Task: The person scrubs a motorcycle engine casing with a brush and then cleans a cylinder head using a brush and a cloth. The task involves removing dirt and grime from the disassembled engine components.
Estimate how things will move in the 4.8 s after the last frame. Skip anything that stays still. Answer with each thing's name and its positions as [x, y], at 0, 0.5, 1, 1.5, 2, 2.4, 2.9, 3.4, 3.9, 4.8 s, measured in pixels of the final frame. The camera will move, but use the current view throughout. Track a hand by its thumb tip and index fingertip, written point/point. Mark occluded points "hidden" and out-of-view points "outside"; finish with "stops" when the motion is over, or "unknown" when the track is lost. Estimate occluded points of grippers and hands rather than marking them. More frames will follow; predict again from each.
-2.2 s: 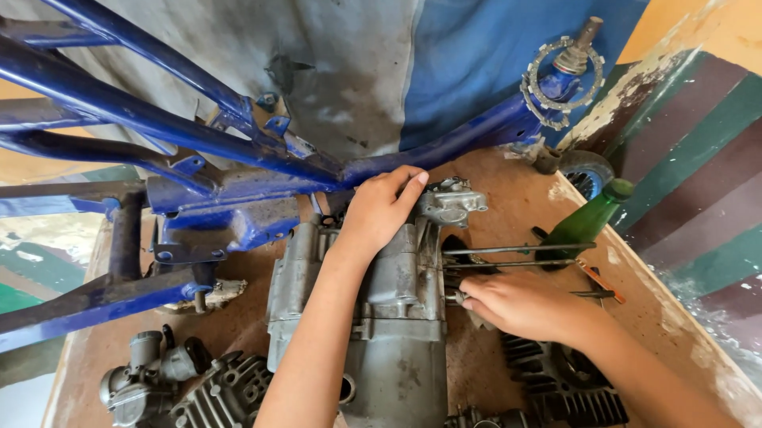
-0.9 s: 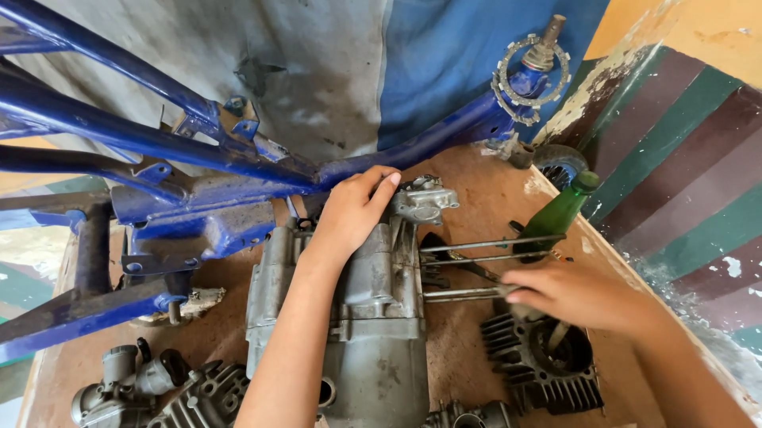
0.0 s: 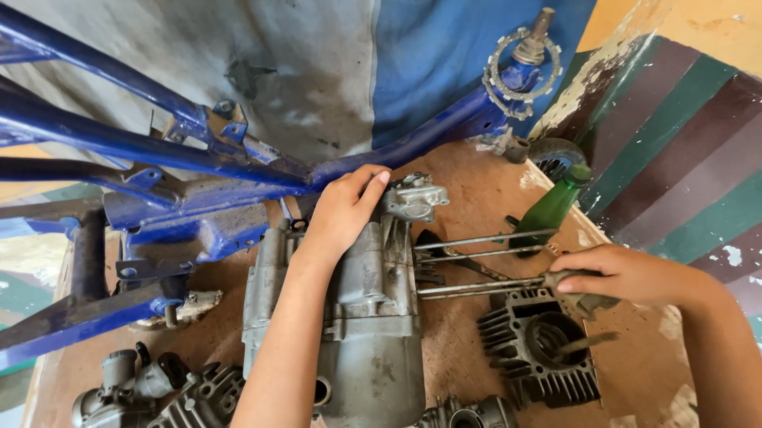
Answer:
dirty grey-brown cloth: [581, 294] [580, 273] [533, 295] [546, 259] [526, 287] [518, 274] [513, 277] [514, 284] [532, 288] [440, 305]
right hand: [565, 285]/[551, 288] [569, 259]/[549, 246] [526, 295]/[513, 290] [544, 264]/[533, 244] [530, 293]/[527, 300] [528, 299]/[556, 300] [532, 297]/[534, 274] [528, 303]/[530, 280] [530, 296]/[528, 283] [440, 303]/[434, 293]

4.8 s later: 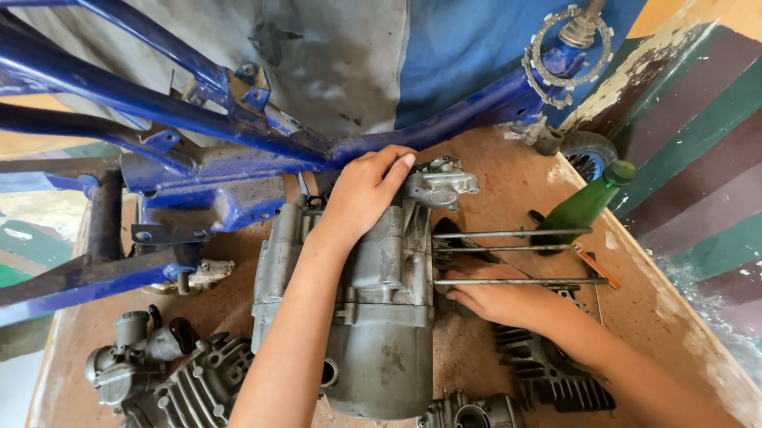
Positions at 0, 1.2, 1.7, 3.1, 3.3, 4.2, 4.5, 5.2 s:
dirty grey-brown cloth: [455, 297] [481, 293] [446, 292] [454, 297] [450, 308] [533, 288] [573, 255] [549, 234]
right hand: [455, 295]/[450, 284] [480, 295]/[479, 286] [447, 292]/[451, 295] [462, 292]/[466, 291] [448, 292]/[455, 296] [552, 294]/[539, 282] [605, 264]/[591, 254] [559, 259]/[549, 243]

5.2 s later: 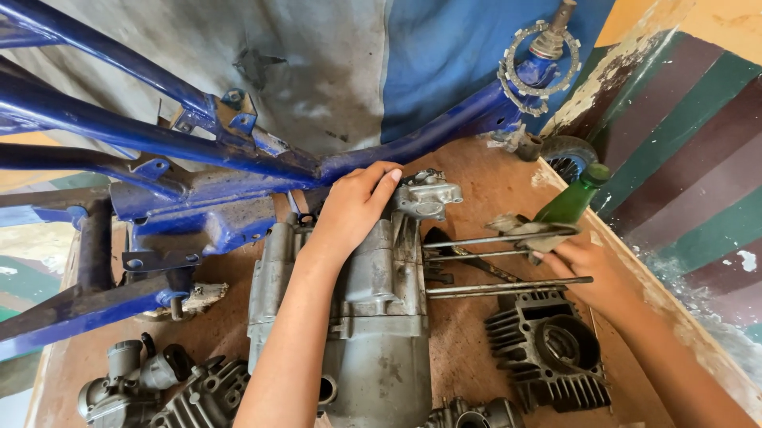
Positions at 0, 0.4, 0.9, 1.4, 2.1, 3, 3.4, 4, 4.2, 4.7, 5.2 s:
dirty grey-brown cloth: [533, 234] [496, 251] [517, 253] [514, 250] [504, 252] [465, 257] [434, 249] [505, 253] [526, 246] [543, 249] [569, 264]
right hand: [545, 258]/[534, 243] [503, 255]/[506, 258] [530, 255]/[531, 256] [523, 249]/[535, 254] [517, 252]/[507, 247] [468, 258]/[472, 261] [438, 263]/[427, 242] [513, 252]/[498, 236] [535, 252]/[526, 248] [552, 249]/[547, 250] [583, 260]/[567, 253]

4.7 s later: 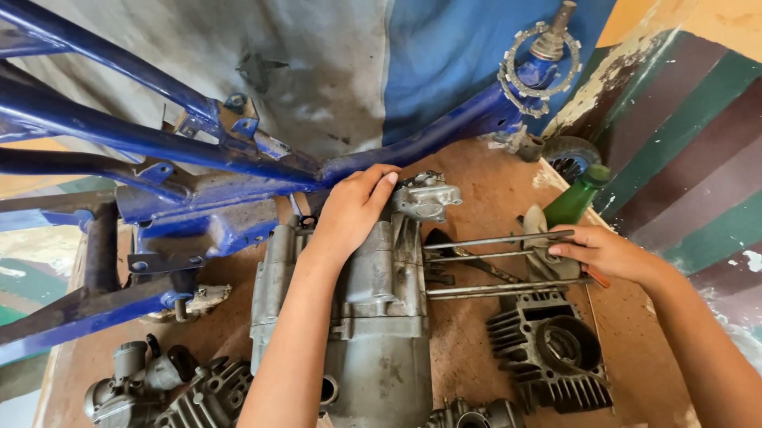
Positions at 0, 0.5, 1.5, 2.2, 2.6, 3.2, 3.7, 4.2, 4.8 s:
dirty grey-brown cloth: [548, 250] [577, 267] [588, 292] [559, 307] stops
paintbrush with black bristles: [468, 258] [468, 258] [468, 258] [468, 258] [468, 258] [489, 236] [580, 191] outside hidden
left hand: [389, 179]/[395, 171] [387, 177]/[393, 169] [346, 233]/[358, 207] [352, 250]/[352, 226] [353, 243]/[358, 224] [351, 243]/[359, 226] [352, 252]/[354, 235] [351, 254]/[353, 236] [352, 252]/[364, 234]
right hand: [556, 250]/[552, 251] [588, 260]/[572, 254] [575, 250]/[573, 236] [530, 258]/[511, 246] [488, 241]/[485, 249] [497, 222]/[478, 215] [583, 148]/[570, 125] [612, 178]/[665, 148] [493, 280]/[492, 268]

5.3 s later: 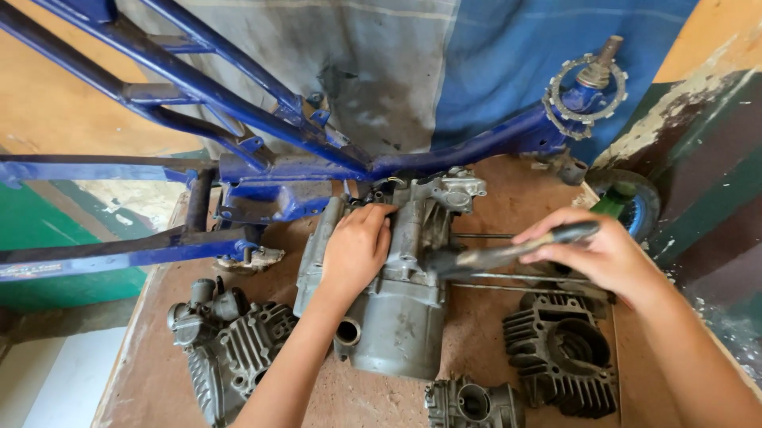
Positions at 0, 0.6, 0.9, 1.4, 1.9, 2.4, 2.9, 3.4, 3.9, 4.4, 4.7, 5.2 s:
paintbrush with black bristles: [495, 254] [486, 241] [493, 226] [490, 245] [490, 236] [362, 181] [317, 175] [305, 158] [313, 149] [328, 157] [328, 162] [326, 180]
left hand: [385, 223]/[391, 210] [385, 226]/[390, 211] [385, 224]/[399, 213] [383, 222]/[395, 210] [409, 247]/[417, 223] [391, 214]/[383, 193] [342, 194]/[317, 169] [333, 173]/[310, 147] [337, 175]/[319, 145] [348, 183]/[332, 147] [358, 178]/[335, 146] [348, 203]/[334, 169]
right hand: [539, 249]/[534, 236] [515, 239]/[505, 223] [517, 211]/[510, 197] [523, 222]/[515, 209] [520, 214]/[516, 200] [436, 141]/[425, 117] [401, 175]/[406, 174] [401, 167]/[408, 168] stops

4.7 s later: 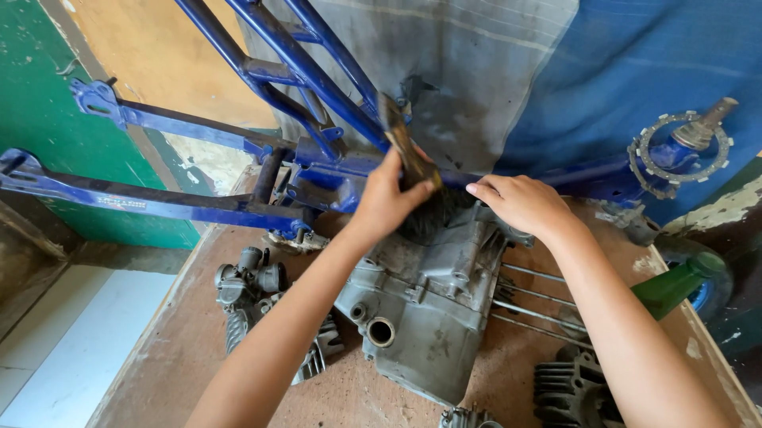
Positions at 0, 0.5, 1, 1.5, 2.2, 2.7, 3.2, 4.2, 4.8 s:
paintbrush with black bristles: [416, 166] [409, 182] [365, 171] [327, 191] [320, 213] [305, 241] [304, 244] [296, 236] [342, 232]
left hand: [435, 187]/[420, 153] [418, 208]/[414, 174] [381, 188]/[361, 152] [343, 203]/[328, 179] [340, 228]/[326, 201] [329, 261]/[317, 235] [322, 261]/[311, 235] [318, 250]/[305, 224] [362, 250]/[352, 222]

